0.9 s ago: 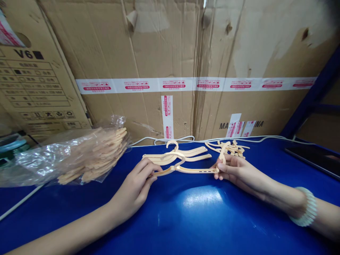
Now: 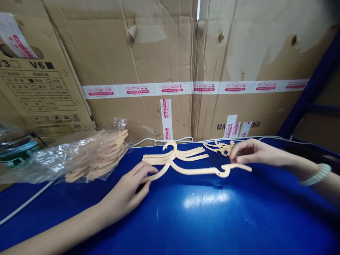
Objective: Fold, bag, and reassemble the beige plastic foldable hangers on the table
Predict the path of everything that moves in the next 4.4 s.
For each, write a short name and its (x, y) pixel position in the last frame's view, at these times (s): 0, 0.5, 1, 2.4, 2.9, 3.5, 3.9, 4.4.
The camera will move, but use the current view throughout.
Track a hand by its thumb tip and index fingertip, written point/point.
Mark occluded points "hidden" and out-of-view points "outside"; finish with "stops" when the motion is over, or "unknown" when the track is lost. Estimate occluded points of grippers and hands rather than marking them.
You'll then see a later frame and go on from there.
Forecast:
beige plastic hanger: (171, 161) (169, 173) (174, 179) (173, 172) stops
beige plastic hanger: (176, 152) (176, 152) (176, 152) (176, 152) (176, 152) (176, 152) (182, 151) (179, 146)
beige hanger end piece: (233, 167) (226, 182) (233, 181) (227, 176) (226, 175) stops
left hand: (149, 181)/(159, 176) (142, 188)/(155, 188) (142, 191)/(158, 190) (139, 183)/(142, 182) (138, 183)/(140, 181) (139, 184)/(144, 179) (139, 184)/(144, 180) (138, 183)/(145, 169)
right hand: (233, 158)/(231, 161) (223, 188)/(225, 190) (230, 187)/(233, 186) (228, 174)/(231, 176) (226, 172)/(230, 175) (213, 178)/(200, 173) (214, 163)/(212, 164) (219, 156)/(221, 154)

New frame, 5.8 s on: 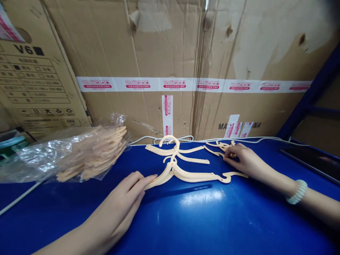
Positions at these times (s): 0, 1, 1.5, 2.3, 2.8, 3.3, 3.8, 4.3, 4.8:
beige plastic hanger: (173, 164) (173, 165) (173, 168) (172, 170) (173, 171) (170, 165) (175, 181) (171, 178) (171, 179)
beige hanger end piece: hidden (232, 145) (223, 155) (222, 160) (225, 157) (237, 149) (232, 178) hidden hidden
left hand: (142, 190)/(160, 176) (141, 188)/(158, 179) (141, 187)/(158, 179) (140, 187)/(157, 179) (141, 188)/(158, 179) (140, 187)/(151, 178) (144, 191)/(151, 187) (141, 187)/(142, 192) (142, 191)/(155, 182)
right hand: (225, 157)/(226, 160) (222, 157)/(227, 159) (219, 169)/(221, 172) (220, 171)/(223, 172) (216, 169)/(223, 173) (234, 153)/(235, 154) (222, 174)/(218, 170) (216, 183)/(219, 186) (215, 185)/(215, 182)

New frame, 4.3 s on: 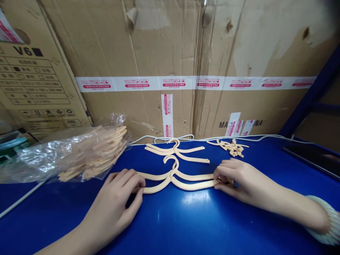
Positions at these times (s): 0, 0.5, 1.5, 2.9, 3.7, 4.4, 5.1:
beige plastic hanger: (171, 178) (171, 178) (179, 172) (179, 172) (176, 180) stops
beige plastic hanger: (176, 152) (176, 152) (176, 152) (176, 152) (176, 152) (186, 140) (165, 166)
left hand: (142, 187)/(143, 192) (142, 190)/(156, 181) (139, 187)/(151, 181) (139, 184)/(147, 181) (143, 192)/(159, 190) (141, 193)/(158, 189) (143, 191)/(156, 185)
right hand: (216, 183)/(220, 185) (215, 184)/(216, 181) (219, 174)/(218, 173) (240, 160)/(236, 166) (217, 181)/(202, 168) (224, 152)/(223, 151) (218, 174)/(220, 181)

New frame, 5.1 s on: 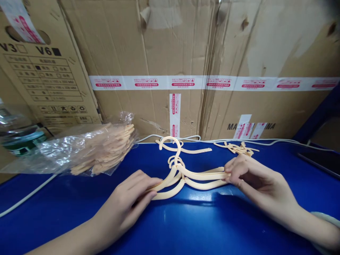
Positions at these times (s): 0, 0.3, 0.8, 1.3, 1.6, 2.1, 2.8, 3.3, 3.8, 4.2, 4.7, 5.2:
beige plastic hanger: (177, 166) (178, 170) (177, 170) (178, 169) (177, 169) (178, 171) (181, 179) (180, 181) (178, 167) (183, 194) (184, 183) (183, 179)
beige hanger end piece: hidden hidden hidden (248, 141) (244, 149) (244, 160) (231, 164) (234, 161) (246, 151) (251, 192) hidden hidden
left hand: (151, 190)/(164, 184) (150, 187)/(162, 185) (150, 187)/(164, 178) (150, 187)/(163, 180) (150, 186)/(162, 181) (149, 187)/(161, 182) (149, 189)/(163, 186) (149, 191)/(165, 188) (152, 192)/(163, 185) (155, 210)/(166, 206) (153, 198)/(166, 200) (152, 198)/(166, 190)
right hand: (229, 178)/(231, 185) (243, 149)/(241, 145) (239, 152)/(233, 149) (252, 138)/(251, 139) (254, 140)/(246, 143) (229, 169)/(231, 170) (226, 182)/(231, 181) (225, 180)/(233, 178) (238, 157)/(237, 162) (254, 144)/(257, 151) (227, 192)/(229, 189) (222, 183)/(211, 171)

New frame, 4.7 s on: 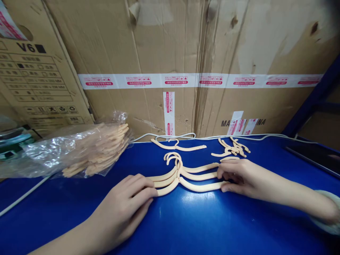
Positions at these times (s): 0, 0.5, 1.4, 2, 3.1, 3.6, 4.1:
beige plastic hanger: (176, 147) (176, 147) (176, 147) (176, 147) (176, 147) (176, 148) (173, 156)
left hand: (148, 196)/(161, 197) (147, 195)/(161, 187) (147, 197)/(158, 192) (147, 196)/(160, 191) (156, 158)/(164, 154) (170, 151)/(171, 144) (161, 171)/(162, 171)
right hand: (219, 186)/(222, 183) (215, 178)/(205, 167) (231, 146)/(226, 147) (229, 151)/(222, 148) (227, 151)/(224, 148) (235, 146)/(234, 149) (230, 155)/(229, 154)

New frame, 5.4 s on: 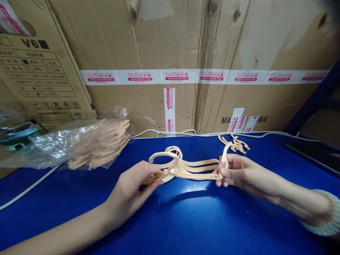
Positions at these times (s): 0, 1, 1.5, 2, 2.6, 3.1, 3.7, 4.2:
beige plastic hanger: (180, 161) (180, 161) (180, 161) (179, 150) (180, 146) stops
beige plastic hanger: (180, 166) (180, 166) (180, 166) (179, 153) (180, 150) stops
beige plastic hanger: (179, 171) (179, 171) (179, 171) (179, 157) (180, 153) stops
beige plastic hanger: (171, 171) (175, 179) (180, 175) (179, 161) (180, 157) stops
beige hanger end piece: (225, 154) (248, 183) hidden hidden (237, 158) stops
left hand: (159, 177)/(162, 175) (161, 190)/(166, 186) (162, 189)/(170, 190) (159, 189)/(168, 180) (159, 188)/(169, 177) (158, 188)/(168, 178) (159, 188)/(169, 177) (173, 164)/(171, 148)
right hand: (216, 172)/(223, 173) (243, 161)/(240, 164) (221, 191)/(228, 196) (216, 164)/(213, 165) (224, 136)/(229, 136) (227, 141)/(229, 142) (228, 133)/(223, 132) (202, 161)/(201, 144)

